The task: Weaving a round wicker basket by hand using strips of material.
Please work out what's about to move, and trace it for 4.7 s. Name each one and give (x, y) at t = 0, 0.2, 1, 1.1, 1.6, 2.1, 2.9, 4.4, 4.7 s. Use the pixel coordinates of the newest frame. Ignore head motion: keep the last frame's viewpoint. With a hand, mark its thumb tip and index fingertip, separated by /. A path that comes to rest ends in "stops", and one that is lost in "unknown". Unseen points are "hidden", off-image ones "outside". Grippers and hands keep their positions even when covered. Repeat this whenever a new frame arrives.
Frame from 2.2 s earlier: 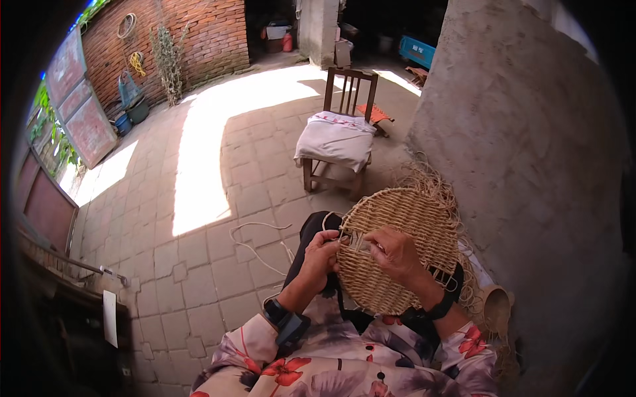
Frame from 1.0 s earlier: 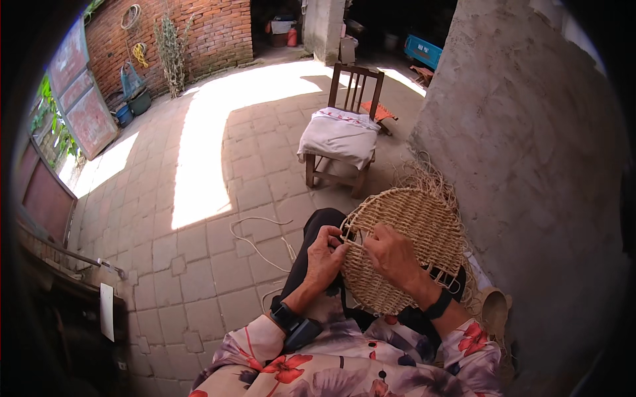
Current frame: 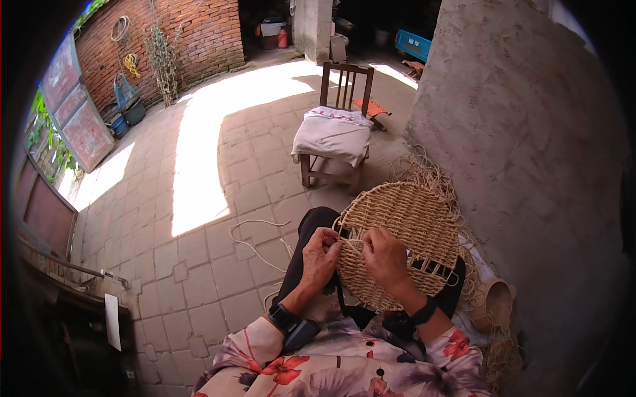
thin straw weaving strand: (351, 241) (353, 240) (358, 239) (360, 238) (363, 240) (367, 240) (389, 257) (392, 252) (397, 256)
left hand: (339, 243)/(335, 236) (337, 243)/(333, 237) (347, 237)/(346, 234) (347, 237)/(346, 233) (351, 242)/(351, 240) (360, 240)/(369, 231) (355, 258)/(355, 250) (388, 256)/(395, 242) (369, 283)/(370, 280)
right hand: (366, 243)/(368, 238) (374, 236)/(376, 238) (367, 242)/(370, 238) (371, 244)/(372, 240) (375, 253)/(372, 248) (376, 249)/(375, 245) (412, 273)/(415, 272) (397, 257)/(397, 255) (424, 263)/(421, 267)

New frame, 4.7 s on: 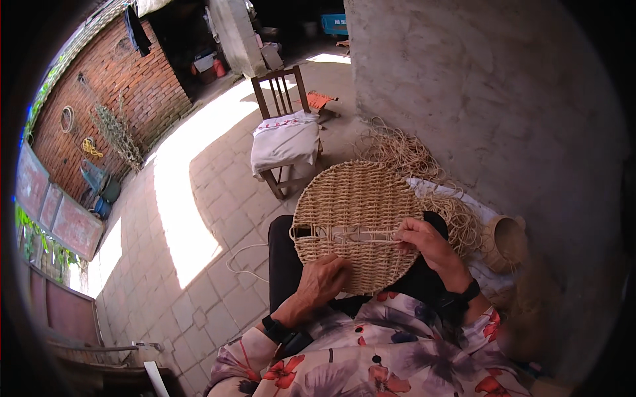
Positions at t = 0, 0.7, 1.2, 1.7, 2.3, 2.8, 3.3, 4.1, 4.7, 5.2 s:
thin straw weaving strand: (366, 237) (365, 237) (394, 243) (421, 233) (367, 235) (381, 237) (396, 233) (412, 235) stops
left hand: (347, 271)/(347, 268) (346, 272)/(346, 269) (347, 270)/(347, 268) (409, 251)/(408, 237) (351, 245)/(350, 242) (370, 239)/(378, 226) (361, 224)/(362, 220) (396, 243)/(394, 242) (399, 240)/(402, 238) (408, 248)/(411, 227)
right hand: (396, 235)/(395, 240) (393, 239)/(396, 243) (443, 241)/(444, 238) (436, 231)/(440, 227) (383, 236)/(387, 233) (391, 241)/(390, 238) (429, 227)/(426, 234) (425, 232)/(422, 233) (422, 239)/(415, 235) (417, 247)/(420, 246)

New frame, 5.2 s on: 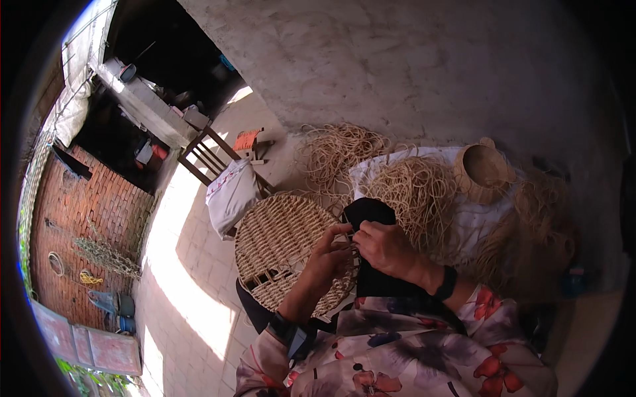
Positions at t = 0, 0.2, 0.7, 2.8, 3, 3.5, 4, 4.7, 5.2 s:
thin straw weaving strand: (352, 240) (352, 240) (350, 238) (328, 250) (330, 248) (326, 249) (330, 248) (325, 250) (337, 248)
left hand: (350, 252)/(348, 229) (356, 253)/(355, 229) (352, 255)/(350, 226) (267, 281)/(265, 276) (273, 281)/(271, 278) (268, 284)/(264, 281) (286, 274)/(285, 267) (277, 270)/(277, 263) (310, 263)/(306, 256)
right hand: (359, 246)/(362, 243) (361, 243)/(363, 241) (362, 242)/(366, 237) (373, 235)/(381, 232) (372, 235)/(380, 232) (371, 236)/(380, 232) (370, 237)/(378, 234) (367, 241)/(377, 237) (365, 243)/(375, 239)

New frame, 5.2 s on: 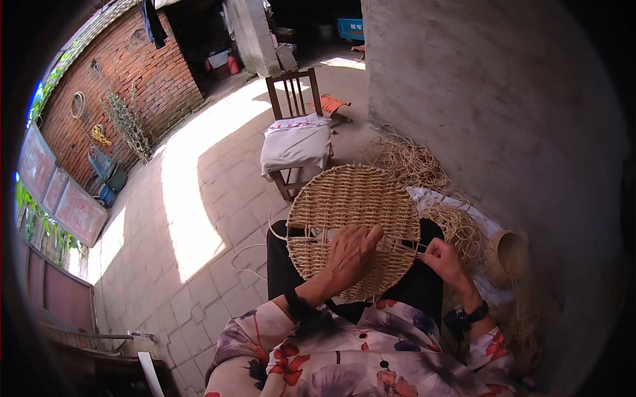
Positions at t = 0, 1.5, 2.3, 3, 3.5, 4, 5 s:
thin straw weaving strand: (399, 247) (404, 248) (413, 252) (395, 251) (397, 250) (404, 252) (402, 239)
left hand: (373, 246)/(376, 239) (346, 238)/(346, 231) (371, 248)/(372, 242) (332, 240)/(329, 231) (333, 245)/(331, 239) (355, 250)/(349, 248) (401, 270)/(411, 248)
right hand: (420, 257)/(428, 258) (438, 256)/(440, 251) (464, 258)/(467, 249) (439, 259)/(442, 261) (439, 257)/(443, 258) (443, 253)/(447, 255) (406, 239)/(409, 238)

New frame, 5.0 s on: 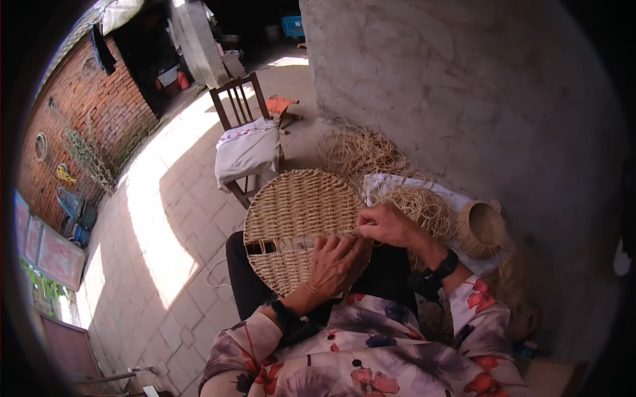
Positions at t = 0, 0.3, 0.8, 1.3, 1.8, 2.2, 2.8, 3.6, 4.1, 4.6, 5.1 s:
thin straw weaving strand: (356, 232) (370, 230) (361, 235) (357, 239) (369, 239) (372, 239) (355, 235) (337, 235) (349, 234) (324, 237) (329, 238)
left hand: (361, 263)/(367, 240) (367, 258)/(367, 238) (344, 244)/(346, 236) (346, 246)/(345, 240) (341, 244)/(336, 243) (343, 246)/(344, 241) (324, 230)/(329, 231) (243, 246)/(245, 242) (269, 242)/(268, 233) (310, 242)/(312, 231) (317, 247)/(321, 222)
right hand: (360, 232)/(364, 230) (378, 229)/(382, 226) (374, 236)/(378, 236) (361, 237)/(363, 249) (401, 209)/(400, 206) (386, 248)/(391, 241) (383, 239)/(383, 235) (271, 262)/(266, 243) (300, 252)/(300, 243) (339, 240)/(346, 240) (335, 241)/(338, 238)

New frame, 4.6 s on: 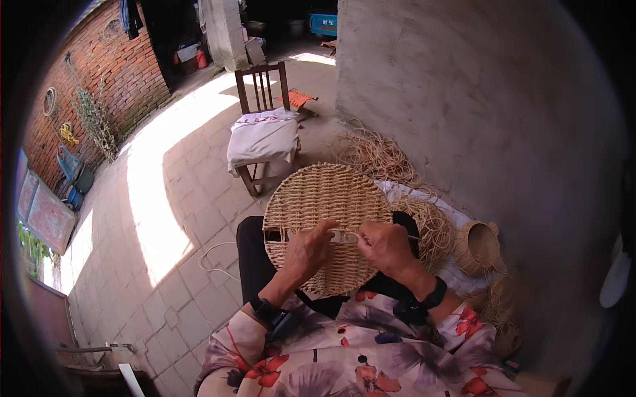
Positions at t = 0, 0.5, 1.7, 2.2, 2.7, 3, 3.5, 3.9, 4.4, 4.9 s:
thin straw weaving strand: (346, 232) (348, 234) (314, 239) (324, 233) (324, 232) (325, 235) stops
left hand: (331, 236)/(334, 224) (335, 241)/(344, 217) (297, 230)/(297, 218) (313, 235)/(318, 223) (315, 238)/(321, 218) (311, 238)/(320, 211) (319, 239)/(329, 212) (318, 238)/(327, 210) (323, 241)/(330, 213) (320, 238)/(330, 217)
right hand: (361, 237)/(367, 237) (355, 238)/(358, 235) (331, 239)/(328, 234) (334, 236)/(339, 236) (327, 234)/(334, 233) (332, 242)/(330, 247) (333, 232)/(338, 230) (331, 234)/(330, 226) (331, 239)/(328, 228) (338, 241)/(334, 229)

